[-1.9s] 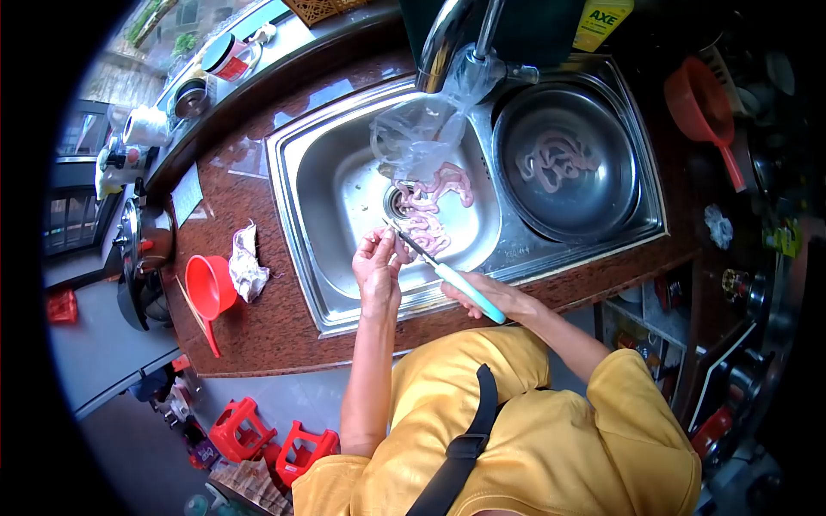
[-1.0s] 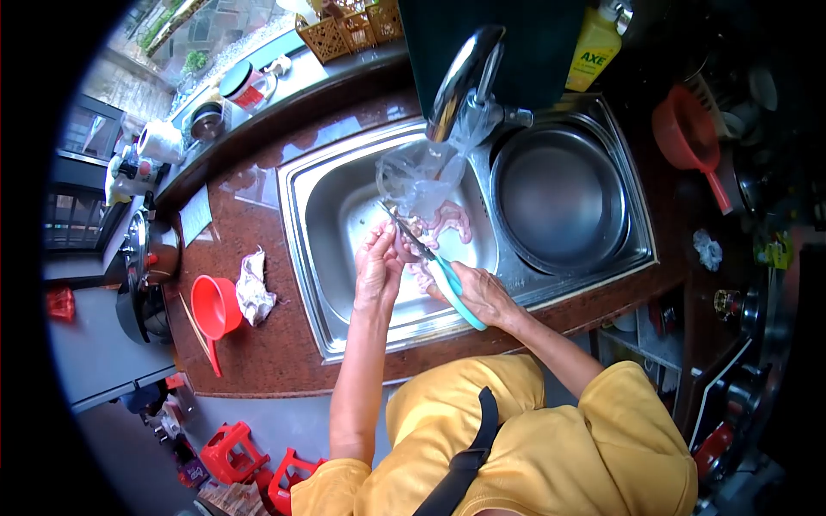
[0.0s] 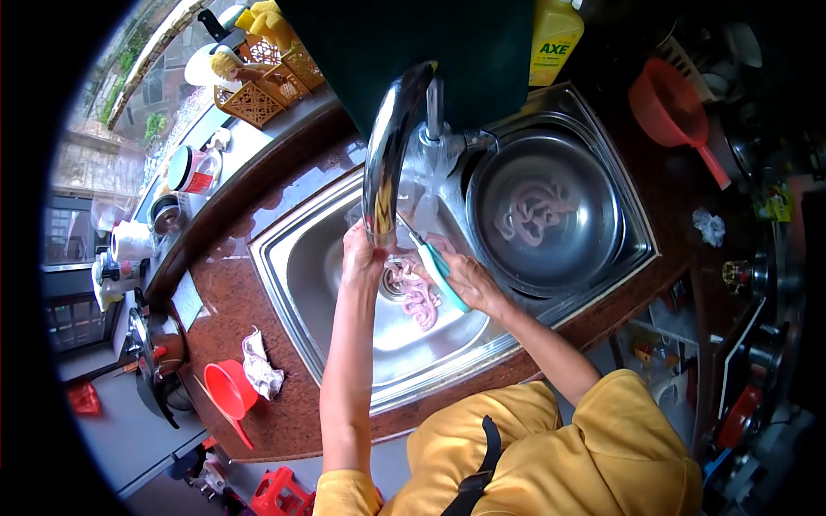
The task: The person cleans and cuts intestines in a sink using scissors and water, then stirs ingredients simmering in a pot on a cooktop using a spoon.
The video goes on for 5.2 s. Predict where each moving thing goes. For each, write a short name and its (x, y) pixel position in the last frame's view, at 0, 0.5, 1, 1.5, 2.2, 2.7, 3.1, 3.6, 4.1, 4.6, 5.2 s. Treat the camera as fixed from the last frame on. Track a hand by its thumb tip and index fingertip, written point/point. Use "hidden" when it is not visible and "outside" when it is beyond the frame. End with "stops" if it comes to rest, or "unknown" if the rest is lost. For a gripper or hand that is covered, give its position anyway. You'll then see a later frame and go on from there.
teal-handled scissors: (430, 261) (470, 281) (533, 327) (651, 295) (674, 259) stops
long pink intestine strand: (412, 289) (407, 303) (417, 352) (437, 339) (432, 338) (385, 367) (368, 370) (379, 355) (389, 336) (399, 292) (404, 285)
clear plastic bag: (419, 187) (419, 187) (419, 187) (419, 187) (419, 187) (397, 214) (409, 223) (394, 222) (387, 208) stops
left hand: (377, 212)/(384, 210) (355, 283)/(359, 278) (312, 381)/(312, 370) (354, 361)/(353, 348) (387, 359)/(382, 349) (340, 398)/(336, 389) (336, 381)/(334, 373) (355, 360)/(352, 354) (365, 316)/(362, 303) (396, 301)/(409, 305) (402, 244)/(408, 240)
right hand: (430, 270)/(435, 268) (463, 298)/(473, 303) (536, 342)/(554, 329) (649, 298)/(661, 295) (630, 257)/(636, 243) (407, 271)/(402, 264) (414, 285)/(404, 274) (383, 293)/(380, 285) (384, 329)/(379, 328) (404, 243)/(403, 249) (406, 243)/(394, 237)

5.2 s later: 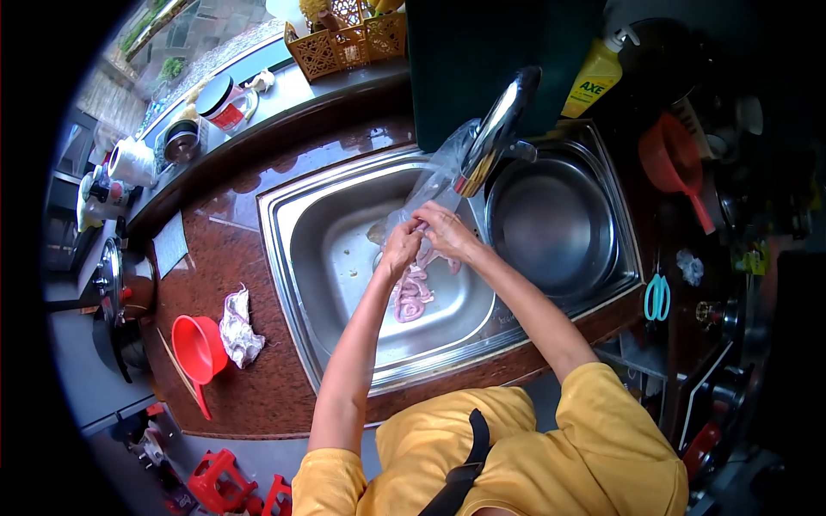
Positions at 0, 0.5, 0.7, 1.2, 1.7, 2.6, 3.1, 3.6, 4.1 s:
long pink intestine strand: (416, 268) (406, 274) (403, 277) (402, 276) (401, 269) (406, 288) (410, 297) (399, 307) (390, 300)
left hand: (421, 228)/(425, 226) (405, 221)/(400, 227) (399, 226)/(393, 235) (386, 237)/(386, 253) (382, 244)/(381, 260) (387, 277)/(393, 286) (398, 309)/(415, 308) (378, 284)/(389, 289) (282, 245)/(290, 256)
right hand: (428, 227)/(418, 219) (418, 226)/(418, 227) (419, 221)/(417, 221) (418, 218)/(418, 216) (420, 215)/(422, 215) (425, 275)/(417, 286) (413, 295)/(405, 301) (400, 317)/(404, 321) (416, 308)/(425, 326)

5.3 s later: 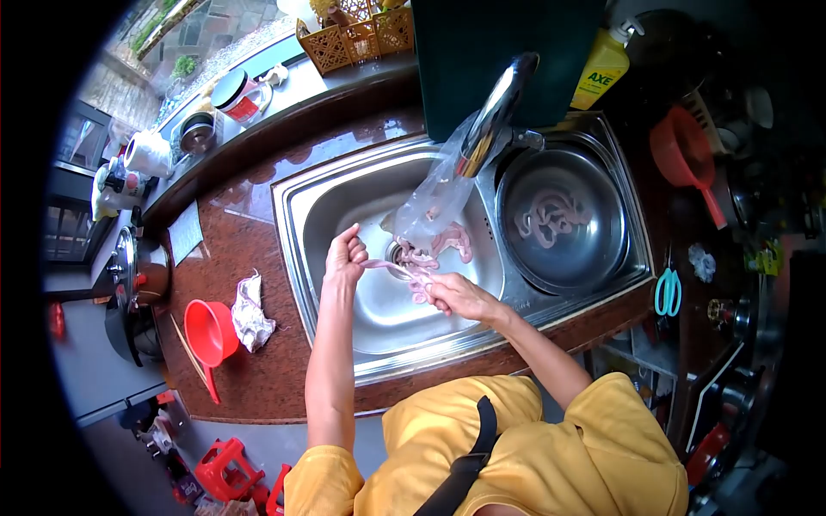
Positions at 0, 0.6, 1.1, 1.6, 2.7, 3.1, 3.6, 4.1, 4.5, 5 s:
long pink intestine strand: (408, 275) (422, 288) (403, 252) (372, 258) (412, 289) (390, 272) (387, 274) (407, 271) (393, 275) (353, 249)
left hand: (356, 224)/(356, 229) (420, 254)/(400, 284) (314, 218)/(310, 265) (198, 231)/(197, 270) (395, 272)/(390, 302) (343, 248)/(343, 284) (370, 251)/(357, 290) (411, 260)/(396, 291) (398, 243)/(379, 280) (271, 223)/(265, 262)
right hand: (430, 285)/(434, 302) (425, 270)/(435, 283) (431, 266)/(440, 283) (445, 273)/(453, 288) (425, 275)/(441, 293) (429, 271)/(446, 292) (447, 294)/(434, 286) (414, 271)/(413, 221) (418, 265)/(412, 261) (430, 262)/(440, 278)

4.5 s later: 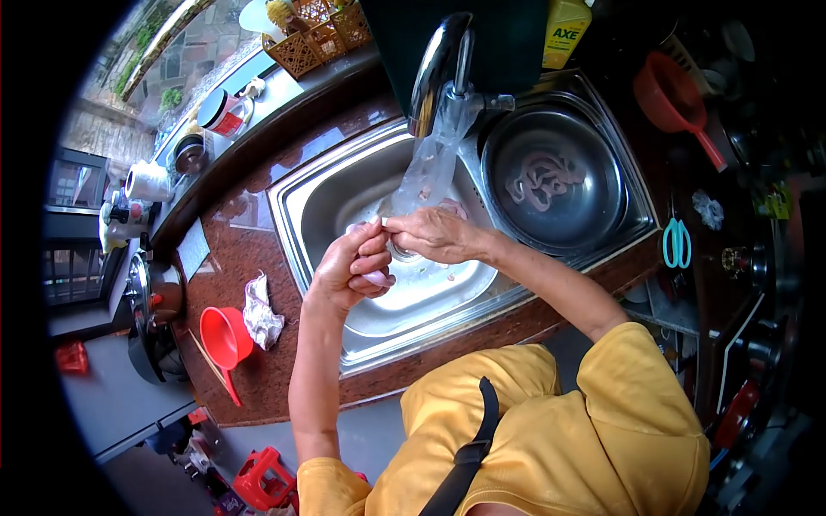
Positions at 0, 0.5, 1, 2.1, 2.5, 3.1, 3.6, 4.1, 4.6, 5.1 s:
long pink intestine strand: (374, 246) (332, 227) (314, 242) (312, 179) (314, 171) (337, 197) (321, 191) (345, 220) (382, 191) (345, 160)
left hand: (373, 214)/(359, 252) (256, 214)/(253, 249) (209, 244)/(212, 273) (321, 219)/(335, 213) (320, 205)/(330, 209) (335, 212)/(350, 217) (328, 214)/(339, 220) (348, 222)/(353, 236) (364, 192)/(370, 217) (312, 177)/(325, 201)
right hand: (398, 235)/(395, 233) (411, 230)/(424, 246) (424, 232)/(437, 249) (307, 135)/(335, 154) (308, 115)/(333, 130) (345, 151)/(356, 139) (320, 137)/(330, 121) (385, 202)/(394, 198) (411, 163)/(417, 173) (384, 125)/(381, 138)

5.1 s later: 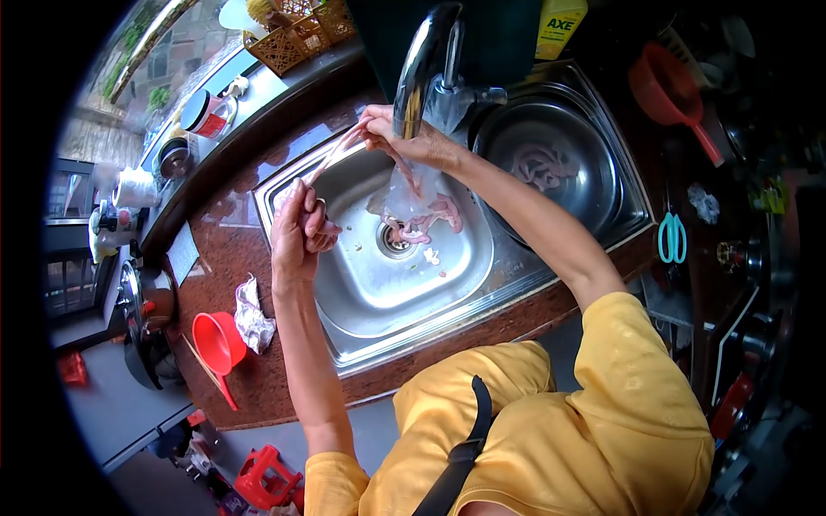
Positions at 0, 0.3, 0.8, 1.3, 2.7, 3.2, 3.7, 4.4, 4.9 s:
long pink intestine strand: (329, 161) (362, 192) (368, 184) (370, 178) (363, 182) (327, 188) (289, 198) (375, 175) (383, 179)
clear plastic bag: (413, 184) (413, 184) (413, 184) (413, 184) (462, 131) (400, 162) (406, 163) (397, 124) (381, 125)
left hand: (294, 182)/(309, 206) (350, 194)/(353, 217) (364, 172)/(371, 197) (372, 164)/(376, 188) (345, 176)/(338, 198) (298, 183)/(297, 206) (229, 209)/(230, 227) (394, 177)/(390, 172) (392, 181)/(391, 184)
right hand: (369, 123)/(366, 136) (398, 159)/(397, 166) (425, 211)/(426, 201) (346, 248)/(342, 214) (404, 183)/(398, 185) (412, 180)/(413, 179) (412, 177)/(411, 176) (395, 172)/(399, 181) (393, 169)/(396, 171)

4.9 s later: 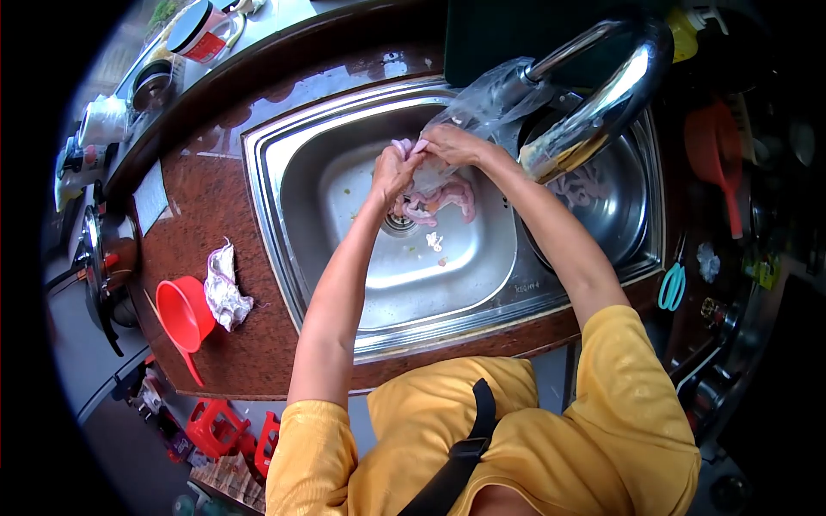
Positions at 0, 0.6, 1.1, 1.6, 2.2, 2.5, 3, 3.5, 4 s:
long pink intestine strand: (407, 151) (390, 151) (372, 168) (342, 182) (273, 198) (264, 232) (287, 285) (286, 306) (314, 294)
clear plastic bag: (470, 116) (462, 125) (455, 133) (452, 133) (449, 136) (445, 143) (448, 141) (426, 133) (438, 135)
left hand: (417, 156)/(414, 159) (400, 162)/(387, 165) (385, 165)/(390, 185) (347, 174)/(355, 190) (243, 186)/(266, 180) (241, 212)/(268, 202) (270, 273)/(291, 267) (260, 291)/(275, 303) (301, 281)/(318, 270)
right hand: (423, 144)/(424, 145) (422, 151)/(422, 156) (414, 154)/(416, 158) (415, 156)/(415, 160) (415, 155)/(413, 152) (421, 184)/(413, 162) (393, 179)/(404, 150) (355, 95)/(357, 94) (384, 165)/(389, 153)

